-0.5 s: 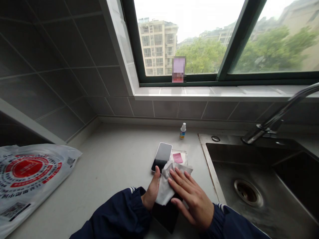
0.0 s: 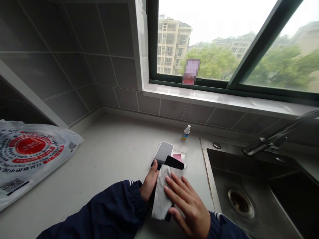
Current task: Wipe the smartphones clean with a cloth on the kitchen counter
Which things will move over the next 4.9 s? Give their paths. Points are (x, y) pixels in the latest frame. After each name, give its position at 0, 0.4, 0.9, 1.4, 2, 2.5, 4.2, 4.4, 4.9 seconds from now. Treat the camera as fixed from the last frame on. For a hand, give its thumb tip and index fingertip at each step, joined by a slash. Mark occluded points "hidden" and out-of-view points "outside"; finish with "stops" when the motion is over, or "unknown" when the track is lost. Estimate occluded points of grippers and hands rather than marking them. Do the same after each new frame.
smartphone with black screen and pale silver back: (167, 186) (167, 184) (171, 192) (173, 188) (169, 195) (171, 192) (170, 189) (170, 189) (171, 192)
light grey cleaning cloth: (165, 191) (165, 202) (170, 188) (167, 207) (177, 182) (175, 189) (174, 198) (175, 196) (175, 194)
left hand: (158, 160)/(181, 169) (159, 161)/(181, 171) (162, 163)/(184, 170) (162, 161)/(184, 174) (162, 162)/(185, 173) (163, 160)/(185, 173) (164, 161)/(184, 170) (164, 161)/(183, 171) (165, 161)/(187, 174)
right hand: (172, 209)/(165, 188) outside/(161, 217) (173, 209)/(167, 187) (169, 238)/(162, 205) (179, 204)/(174, 184) (179, 214)/(173, 189) (180, 227)/(172, 196) (181, 223)/(173, 194) (181, 216)/(174, 192)

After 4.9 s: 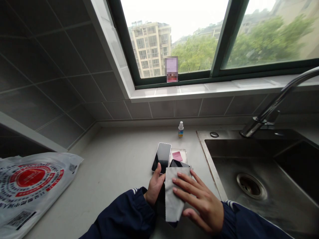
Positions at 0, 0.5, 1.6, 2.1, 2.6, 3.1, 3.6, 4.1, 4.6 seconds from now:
smartphone with black screen and pale silver back: (173, 191) (173, 191) (172, 188) (173, 191) (176, 192) (177, 195) (177, 201) stops
light grey cleaning cloth: (176, 193) (176, 191) (170, 208) (175, 202) (173, 206) (172, 190) (177, 177) stops
left hand: (162, 163)/(186, 171) (162, 163)/(187, 171) (160, 162)/(184, 170) (161, 163)/(183, 170) (163, 164)/(185, 174) (163, 168)/(187, 177) (164, 171)/(186, 171) (172, 180)/(188, 173) (176, 189)/(187, 172)
right hand: (185, 214)/(174, 191) (185, 212)/(175, 190) outside/(168, 218) (183, 229)/(173, 202) (179, 235)/(169, 205) (176, 226)/(169, 190) (178, 208)/(174, 179) (181, 202)/(176, 176) (182, 197)/(178, 173)

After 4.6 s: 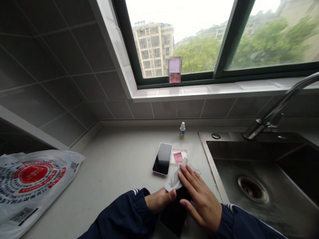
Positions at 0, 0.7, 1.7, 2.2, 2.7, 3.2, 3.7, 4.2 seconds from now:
smartphone with black screen and pale silver back: (177, 203) (174, 186) (173, 189) (174, 196) (173, 186) (175, 185) (176, 202) (176, 201)
light grey cleaning cloth: (178, 177) (165, 205) (169, 197) (178, 174) (172, 207) (169, 199) (179, 178) (178, 173)
left hand: (178, 190)/(188, 173) (159, 165)/(184, 175) (162, 166)/(185, 177) (168, 169)/(189, 174) (165, 166)/(183, 169) (162, 165)/(182, 168) (167, 172)/(187, 174) (167, 172)/(188, 174)
right hand: (183, 199)/(180, 174) (175, 236)/(160, 221) (176, 223)/(168, 194) (185, 193)/(183, 171) outside/(171, 205) (175, 238)/(162, 214) (183, 201)/(178, 177) (183, 195)/(182, 171)

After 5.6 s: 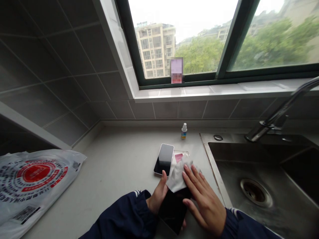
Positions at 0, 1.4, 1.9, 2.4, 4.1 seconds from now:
smartphone with black screen and pale silver back: (176, 200) (177, 198) (178, 193) (178, 196) hidden
light grey cleaning cloth: (179, 175) (174, 187) (168, 207) (171, 194) (168, 203)
left hand: (167, 169)/(190, 173) (165, 168)/(189, 178) (165, 167)/(191, 177) (166, 168)/(189, 180) unknown
right hand: (186, 198)/(184, 175) (180, 215)/(175, 185) (177, 230)/(165, 209) (177, 224)/(171, 191) outside/(167, 204)

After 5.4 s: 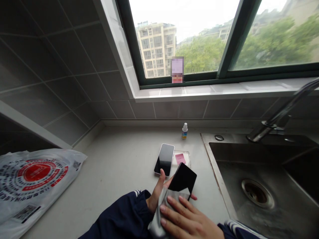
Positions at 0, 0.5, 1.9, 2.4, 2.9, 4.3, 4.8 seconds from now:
smartphone with black screen and pale silver back: (178, 191) (178, 191) (177, 203) (177, 201) (177, 193) hidden (178, 196)
light grey cleaning cloth: (167, 211) (167, 209) (184, 168) (180, 179) (175, 187) (172, 192) (170, 190)
left hand: (163, 167)/(190, 178) (162, 167)/(190, 180) (171, 173)/(191, 177) (166, 169)/(193, 181) (161, 167)/(183, 178) unknown
right hand: outside/(162, 222) outside/(164, 231) (188, 197)/(183, 176) (180, 218)/(174, 188) (177, 231)/(171, 196) outside/(168, 203) (176, 232)/(169, 197)

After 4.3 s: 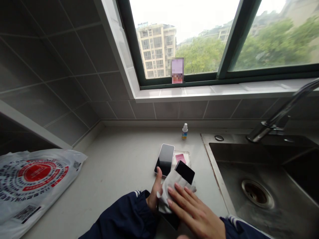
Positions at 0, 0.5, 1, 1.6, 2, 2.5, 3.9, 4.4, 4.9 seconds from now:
smartphone with black screen and pale silver back: hidden (178, 196) (177, 194) (175, 193) (176, 200) (179, 205) (184, 197) (178, 189) (178, 185)
light grey cleaning cloth: (172, 192) (170, 190) (171, 193) (179, 186) (180, 174) (181, 171) (199, 167) (184, 178) (175, 199)
right hand: outside/(169, 203) (176, 232)/(170, 197) (177, 238)/(170, 200) (188, 220)/(177, 194) (190, 199)/(184, 178) (193, 191)/(188, 172) (203, 175)/(198, 168) (189, 200)/(180, 182) (179, 235)/(170, 210)

